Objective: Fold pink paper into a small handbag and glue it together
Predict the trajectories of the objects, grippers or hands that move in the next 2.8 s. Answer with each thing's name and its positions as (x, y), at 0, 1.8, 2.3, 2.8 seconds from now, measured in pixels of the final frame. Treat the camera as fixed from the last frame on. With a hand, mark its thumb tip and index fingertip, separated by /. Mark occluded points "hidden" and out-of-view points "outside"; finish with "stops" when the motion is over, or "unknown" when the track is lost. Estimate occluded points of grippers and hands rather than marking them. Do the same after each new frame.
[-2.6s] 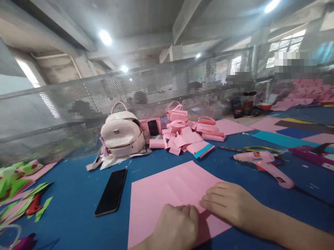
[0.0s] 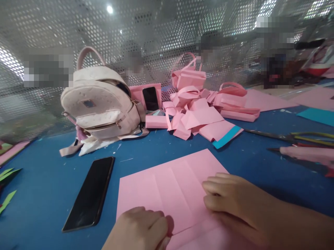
left hand: (165, 226)/(165, 237) (180, 239)/(201, 229) (162, 249)/(174, 227) unknown
right hand: (211, 214)/(223, 221) (218, 202)/(222, 211) (220, 202)/(226, 213) (213, 202)/(223, 208)

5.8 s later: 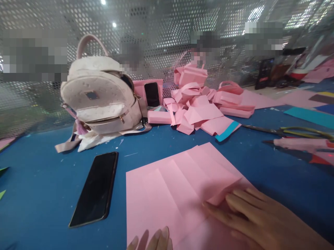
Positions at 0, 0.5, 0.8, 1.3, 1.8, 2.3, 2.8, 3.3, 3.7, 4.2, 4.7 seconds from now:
creased pink paper sheet: (177, 197) (179, 195) (185, 194) (195, 192) (199, 182) (196, 185) (185, 181) (183, 181) stops
right hand: (231, 228)/(203, 207) (266, 205)/(235, 190) (261, 186)/(242, 185) (240, 191)/(250, 201) (243, 189)/(245, 194) (218, 199)/(224, 206) (199, 194)/(207, 202) (207, 196)/(211, 203) (206, 197)/(211, 203) (205, 195)/(208, 199) (202, 195)/(208, 201)

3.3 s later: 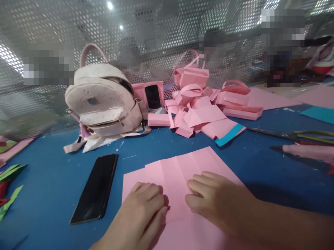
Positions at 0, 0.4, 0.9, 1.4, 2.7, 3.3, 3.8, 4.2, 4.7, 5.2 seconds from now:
creased pink paper sheet: (176, 187) (174, 187) (174, 186) (175, 187) (176, 189) (174, 189) (175, 192) (180, 198) outside outside
left hand: (164, 206)/(165, 217) (161, 204)/(160, 214) (159, 201)/(159, 212) (174, 208)/(188, 206) (156, 213)/(159, 219) (168, 225)/(186, 216) outside/(154, 230) (155, 233)/(161, 229) (162, 228)/(163, 234) (174, 210)/(177, 225)
right hand: (200, 204)/(203, 212) (199, 205)/(203, 212) (198, 202)/(201, 208) (195, 203)/(201, 209) (197, 205)/(201, 214) (197, 204)/(199, 213) (194, 205)/(199, 213) (212, 208)/(220, 216) outside (184, 225)/(188, 207)

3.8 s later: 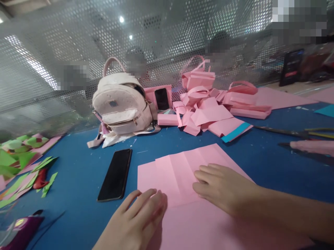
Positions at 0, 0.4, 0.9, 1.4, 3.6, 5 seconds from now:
creased pink paper sheet: (184, 178) (188, 182) (226, 246) outside (203, 187) (198, 206)
left hand: (158, 224)/(167, 206) (168, 206)/(173, 205) (174, 196)/(175, 200) (184, 180)/(186, 187) (189, 223)/(204, 207) (170, 192)/(158, 202)
right hand: (201, 190)/(206, 197) (216, 189)/(223, 197) outside/(239, 249) (191, 184)/(194, 181) (179, 147)/(185, 153) (186, 169)/(186, 172)

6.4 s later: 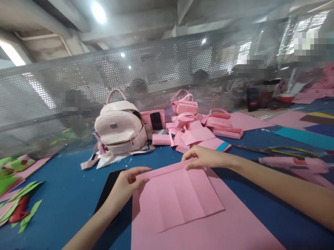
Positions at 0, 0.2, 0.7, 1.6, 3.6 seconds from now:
creased pink paper sheet: (178, 194) (179, 189) (176, 186) (190, 236) (178, 227)
left hand: (149, 177)/(151, 171) (149, 177)/(151, 169) (147, 177)/(148, 168) (165, 203)/(168, 207) unknown
right hand: (186, 169)/(187, 170) (186, 165)/(182, 160) (191, 160)/(187, 158) (175, 203)/(176, 204) (165, 218)/(158, 209)

